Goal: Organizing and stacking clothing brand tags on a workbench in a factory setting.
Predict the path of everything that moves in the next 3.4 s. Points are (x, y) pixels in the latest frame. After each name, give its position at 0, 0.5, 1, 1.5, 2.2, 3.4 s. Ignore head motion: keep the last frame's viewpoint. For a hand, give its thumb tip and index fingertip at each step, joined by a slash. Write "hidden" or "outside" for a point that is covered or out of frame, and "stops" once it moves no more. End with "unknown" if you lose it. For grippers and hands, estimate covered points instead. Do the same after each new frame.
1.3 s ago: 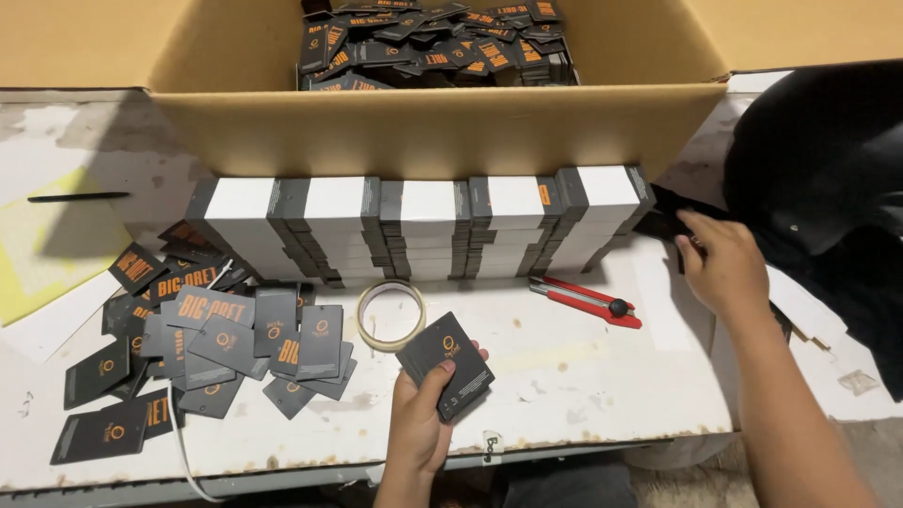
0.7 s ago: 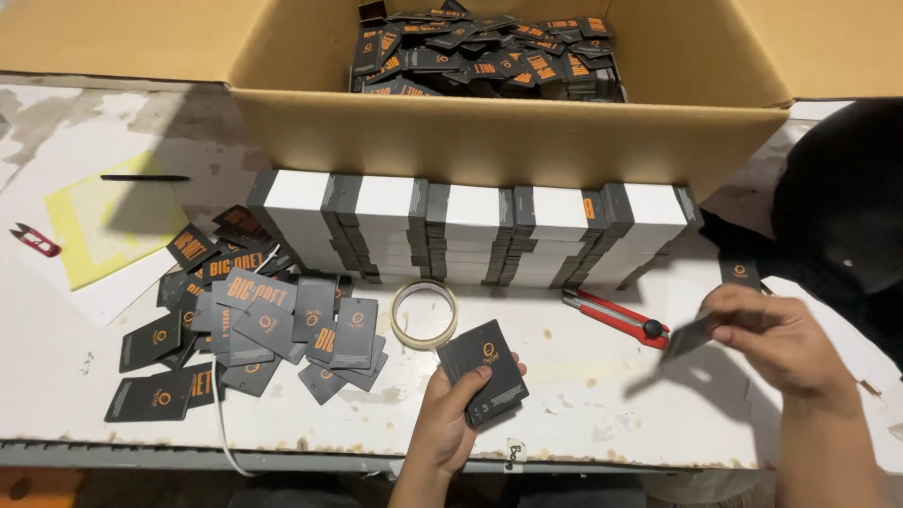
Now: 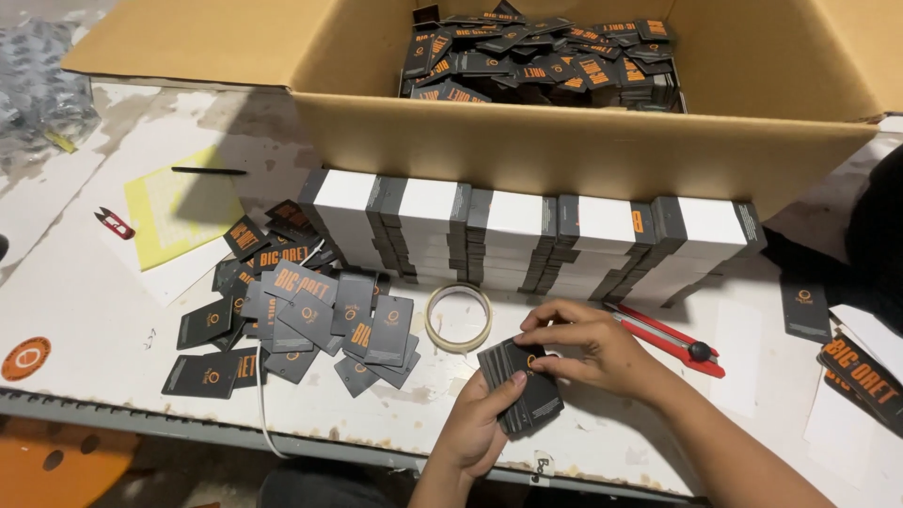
stack of black brand tags: (519, 387) (516, 382) (522, 385) (521, 389) (532, 396) (509, 363)
left hand: (521, 375)/(524, 357) (532, 394)/(523, 368) (514, 370)/(535, 345) (537, 388)/(531, 358) (545, 397)/(535, 359) (522, 374)/(509, 347)
right hand: (535, 367)/(519, 340) (531, 455)/(515, 309) (522, 457)/(520, 317) (516, 463)/(532, 309) (526, 455)/(532, 319) (537, 356)/(523, 329)

